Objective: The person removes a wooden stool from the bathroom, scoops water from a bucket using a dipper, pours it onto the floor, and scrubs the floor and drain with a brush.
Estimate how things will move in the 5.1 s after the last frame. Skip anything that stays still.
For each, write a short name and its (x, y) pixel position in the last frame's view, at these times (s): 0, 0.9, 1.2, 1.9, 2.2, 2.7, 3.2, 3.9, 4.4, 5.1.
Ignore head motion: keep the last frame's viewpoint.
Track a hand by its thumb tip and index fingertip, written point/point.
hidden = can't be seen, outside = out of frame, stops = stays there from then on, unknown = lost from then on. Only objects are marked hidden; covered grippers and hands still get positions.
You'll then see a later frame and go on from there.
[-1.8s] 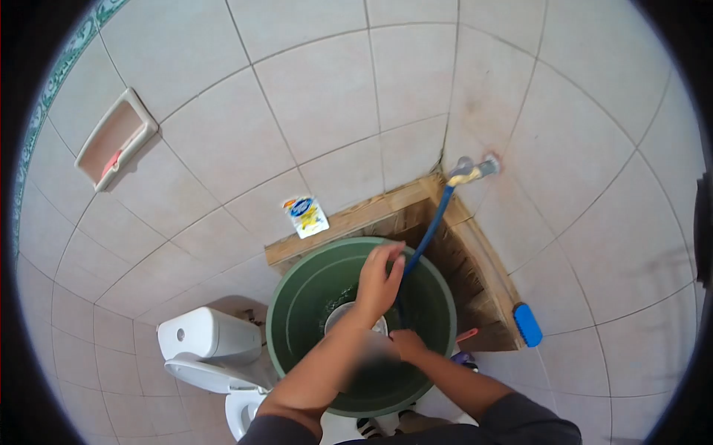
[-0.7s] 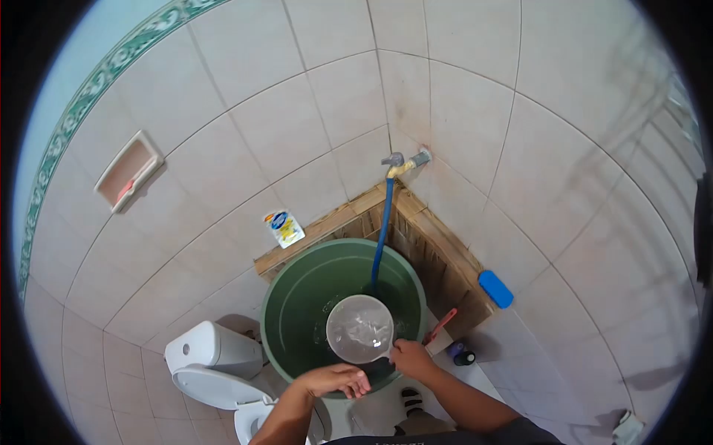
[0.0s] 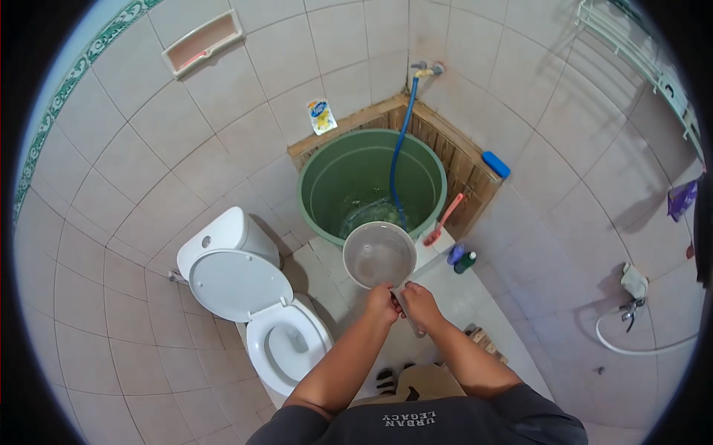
pale plastic water dipper: (379, 256) (441, 321) (441, 305) (415, 320) (400, 327) (398, 324) (402, 325) (439, 323) (448, 317) (481, 269)
left hand: (392, 282)/(399, 286) (450, 340)/(454, 338) (446, 329)/(451, 327) (422, 341)/(426, 339) (411, 342)/(415, 340) (402, 343)/(407, 341) (407, 346)/(411, 346) (435, 343)/(438, 343) (448, 336)/(449, 335) (468, 303)/(467, 309)
right hand: (404, 290)/(399, 296) (473, 287)/(454, 281) (463, 294)/(447, 294) (435, 306)/(422, 312) (425, 298)/(405, 296) (415, 315)/(403, 321) (421, 318)/(410, 322) (450, 323)/(439, 324) (477, 304)/(475, 299) (479, 272)/(480, 274)

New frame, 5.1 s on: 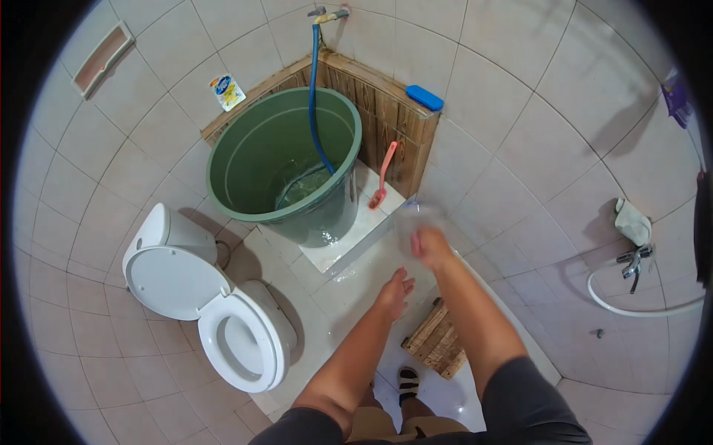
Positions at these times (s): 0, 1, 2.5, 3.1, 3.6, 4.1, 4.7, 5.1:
pale plastic water dipper: (419, 225) (447, 282) (283, 145) (296, 197) (251, 155) (179, 232) (210, 279) (213, 265)
left hand: (402, 270)/(408, 277) (388, 303)/(396, 302) (267, 191)/(269, 187) (266, 185)/(266, 185) (253, 185)/(247, 181) (175, 259)/(177, 259) (207, 297)/(206, 293) (209, 280)/(209, 277)
right hand: (417, 229)/(419, 231) (437, 296)/(438, 292) (306, 169)/(309, 162) (303, 203)/(306, 200) (277, 154)/(281, 162) (208, 246)/(210, 249) (230, 264)/(231, 265) (222, 244)/(222, 247)

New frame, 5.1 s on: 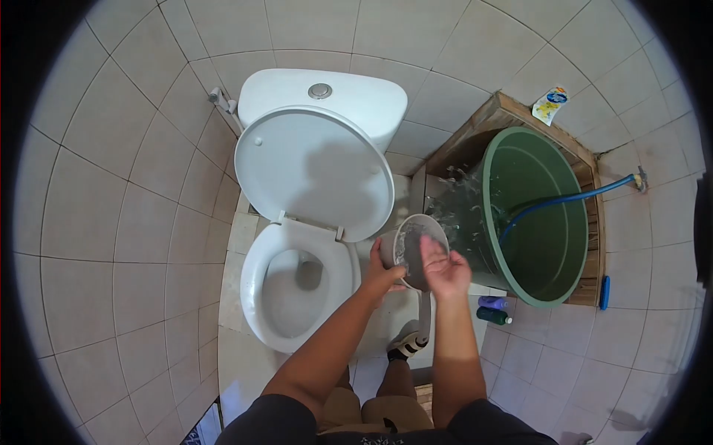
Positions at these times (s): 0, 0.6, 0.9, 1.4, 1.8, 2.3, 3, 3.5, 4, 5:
pale plastic water dipper: (416, 253) (417, 257) (431, 281) (506, 330) (535, 330) (543, 312) (553, 304) (573, 310) (564, 384) (601, 348)
left hand: (404, 271)/(380, 243) (408, 273)/(382, 246) (418, 299)/(397, 268) (492, 345)/(485, 315) (526, 344)/(525, 339) (534, 325)/(534, 325) (545, 316)/(545, 317) (558, 319)/(555, 313) (558, 381)/(543, 369) (579, 343)/(573, 336)
right hand: (454, 251)/(436, 239) (465, 240)/(455, 224) (447, 280)/(429, 277) (505, 335)/(501, 332) (547, 333)/(541, 324) (540, 319)/(532, 317) (544, 304)/(537, 300) (579, 323)/(587, 320) (553, 414)/(550, 411) (591, 373)/(591, 363)

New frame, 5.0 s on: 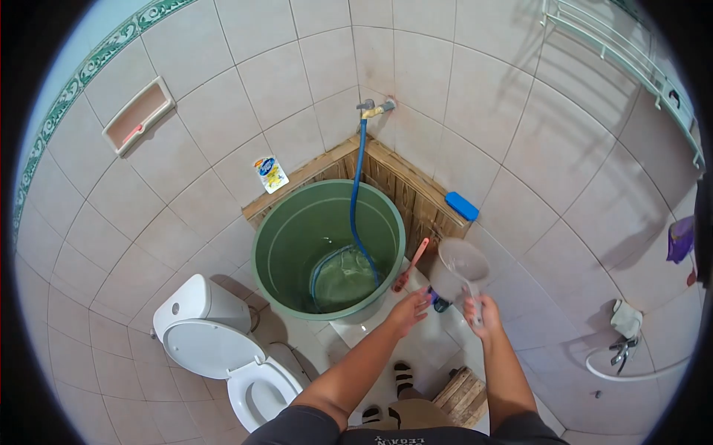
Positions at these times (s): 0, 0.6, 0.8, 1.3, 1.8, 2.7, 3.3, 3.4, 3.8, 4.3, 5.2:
pale plastic water dipper: (460, 270) (444, 175) (434, 143) (345, 268) (342, 281) (371, 263) (447, 336) (443, 329) (407, 334) (438, 357) (502, 345)
left hand: (422, 295)/(425, 289) (398, 218)/(407, 216) (374, 211)/(379, 209) (324, 293)/(323, 292) (322, 292)/(322, 289) (327, 296)/(328, 295) (404, 361)/(411, 353) (407, 362)/(411, 354) (387, 352)/(389, 351) (386, 372)/(388, 369) (395, 374)/(395, 367)
right hand: (475, 297)/(467, 290) (408, 211)/(422, 199) (400, 201)/(414, 178) (354, 281)/(355, 278) (350, 288)/(353, 284) (397, 298)/(399, 301) (450, 356)/(449, 357) (444, 349)/(443, 350) (409, 353)/(413, 351) (447, 381)/(446, 378) (492, 368)/(494, 367)

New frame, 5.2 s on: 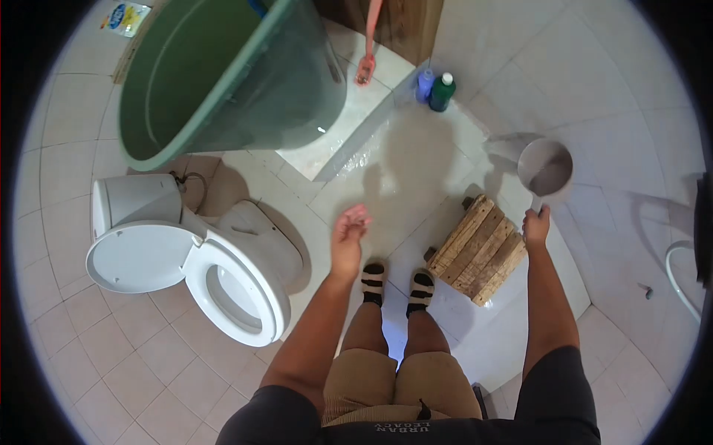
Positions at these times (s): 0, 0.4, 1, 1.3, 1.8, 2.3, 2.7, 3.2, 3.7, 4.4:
pale plastic water dipper: (545, 169) outside (231, 41) (256, 102) (145, 68) (665, 218) (580, 393) (548, 366) (539, 366) (509, 374)
left hand: (358, 223)/(358, 209) (182, 128)/(178, 114) (184, 132)/(182, 129) (185, 136)/(185, 125) (185, 130)/(182, 127) (189, 136)/(177, 109) (412, 306)/(433, 283) (476, 383)/(477, 373) (463, 391)/(464, 382) (397, 402)/(401, 393)
right hand: (531, 209)/(533, 207) (413, 103)/(403, 81) (213, 53)/(231, 45) (265, 107)/(271, 100) (178, 52)/(188, 54) (569, 428)/(550, 407) (552, 418)/(550, 417) (536, 382)/(536, 381) (529, 388)/(531, 386) (478, 388)/(486, 385)

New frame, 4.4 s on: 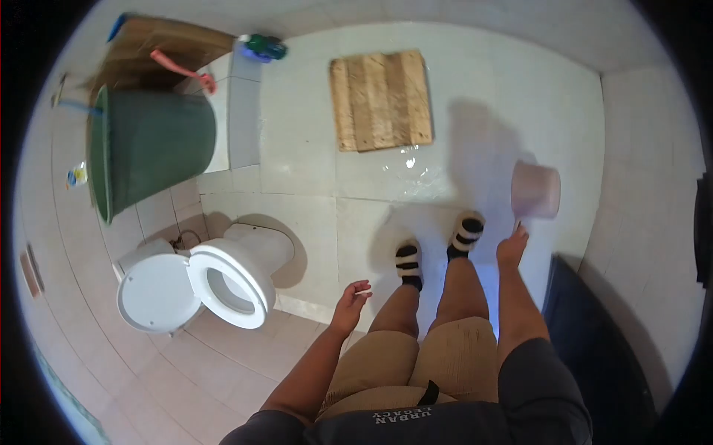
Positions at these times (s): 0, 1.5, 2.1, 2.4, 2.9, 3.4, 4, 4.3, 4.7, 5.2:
small slatted wooden stool: (381, 100) (381, 100) (387, 96) (388, 92) (421, 86) (425, 35) (472, 77) (360, 171) (257, 182) (265, 176)
left hand: (364, 296)/(366, 283) (312, 161)/(315, 160) (330, 106)/(333, 113) (331, 122)/(338, 128) (409, 142)/(411, 129) (490, 53)/(472, 53) (604, 83)/(572, 79) (407, 200)/(388, 192) (257, 214)/(259, 207) (279, 186)/(281, 198)
right hand: (511, 238)/(519, 227) (406, 98)/(415, 94) (410, 92)/(420, 80) (418, 61)/(417, 49) (442, 28)/(416, 22) outside outside/(361, 8) (284, 133)/(286, 134) (218, 155)/(229, 153) (231, 152)/(237, 150)

